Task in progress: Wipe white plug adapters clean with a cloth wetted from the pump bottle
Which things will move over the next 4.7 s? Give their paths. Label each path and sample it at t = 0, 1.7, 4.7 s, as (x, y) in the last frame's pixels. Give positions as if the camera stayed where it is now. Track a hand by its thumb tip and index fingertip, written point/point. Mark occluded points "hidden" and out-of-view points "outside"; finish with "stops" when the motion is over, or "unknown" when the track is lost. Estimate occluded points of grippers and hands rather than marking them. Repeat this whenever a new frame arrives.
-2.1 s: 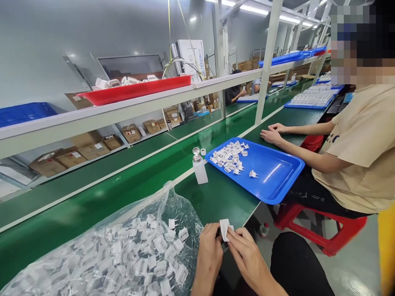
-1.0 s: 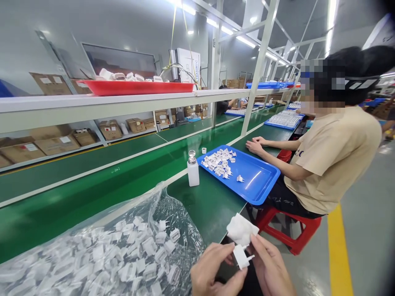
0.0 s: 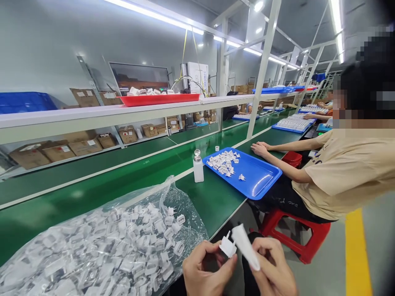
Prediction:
white wiping cloth: (245, 246) (228, 218) hidden
white plug adapter: (228, 247) (224, 224) (239, 231)
left hand: (234, 254)/(225, 254) (223, 222)/(226, 237) (241, 234)/(235, 233)
right hand: (254, 257)/(244, 248) (234, 233)/(226, 232) unknown

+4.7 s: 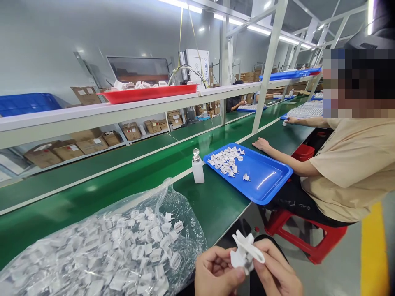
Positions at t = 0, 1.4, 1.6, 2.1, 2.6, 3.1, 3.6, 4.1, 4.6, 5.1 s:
white wiping cloth: hidden (281, 223) (270, 242) (267, 228) (254, 242) (221, 221) (218, 221) (218, 220) (219, 221) (231, 209)
white plug adapter: (239, 260) (254, 244) (257, 252) (255, 259) (249, 254) (218, 230) (216, 229) (216, 227) (217, 228) (218, 225)
left hand: (242, 269)/(236, 260) (264, 255)/(249, 245) (268, 262)/(252, 252) (266, 274)/(246, 260) (249, 261)/(247, 249) (219, 234)/(222, 228) (219, 230)/(218, 229) stops

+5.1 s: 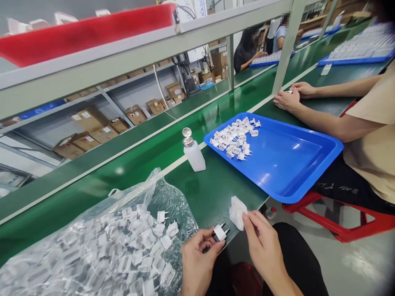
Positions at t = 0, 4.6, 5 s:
white wiping cloth: (238, 212) hidden (319, 275)
white pump bottle with metal top: (194, 155) (194, 154) (189, 148)
left hand: (224, 240)/(218, 235) (199, 162)/(190, 162) (194, 150)/(187, 150)

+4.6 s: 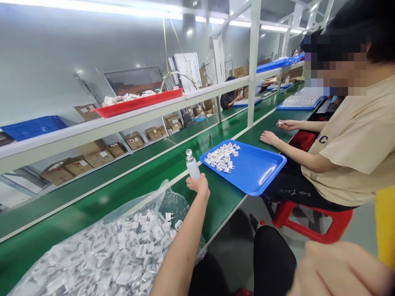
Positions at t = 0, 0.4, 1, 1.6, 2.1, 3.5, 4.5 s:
white wiping cloth: hidden (249, 203) (237, 201) (229, 194) (221, 212) (221, 214) (231, 214)
left hand: (198, 172)/(191, 173) (194, 165)/(189, 165) (193, 169)/(189, 169) (191, 173)/(187, 173) (191, 175)/(188, 175) stops

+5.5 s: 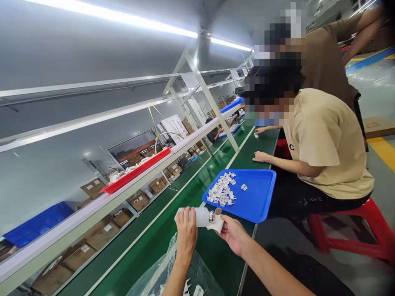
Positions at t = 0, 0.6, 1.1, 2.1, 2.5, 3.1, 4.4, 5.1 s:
white wiping cloth: (216, 224) (211, 222) (209, 221) (218, 224) (224, 232) (226, 239) (230, 274) (227, 273)
white pump bottle with metal top: (196, 217) (191, 210) (189, 210) (190, 217) (193, 223) (195, 227) stops
white plug adapter: hidden hidden hidden hidden hidden (187, 293) (230, 279) (230, 278)
left hand: (189, 223)/(194, 209) (184, 212)/(191, 201) (181, 214)/(190, 201) (191, 213)/(187, 215) (196, 225)/(190, 225) (204, 294)/(206, 295) (227, 287)/(232, 274) (227, 287)/(234, 277)
right hand: (219, 211)/(216, 214) (214, 209)/(211, 211) (214, 209)/(210, 211) (222, 216)/(220, 215) (223, 224)/(222, 226) (224, 234)/(225, 234) (241, 288)/(224, 272) (232, 281)/(222, 272)

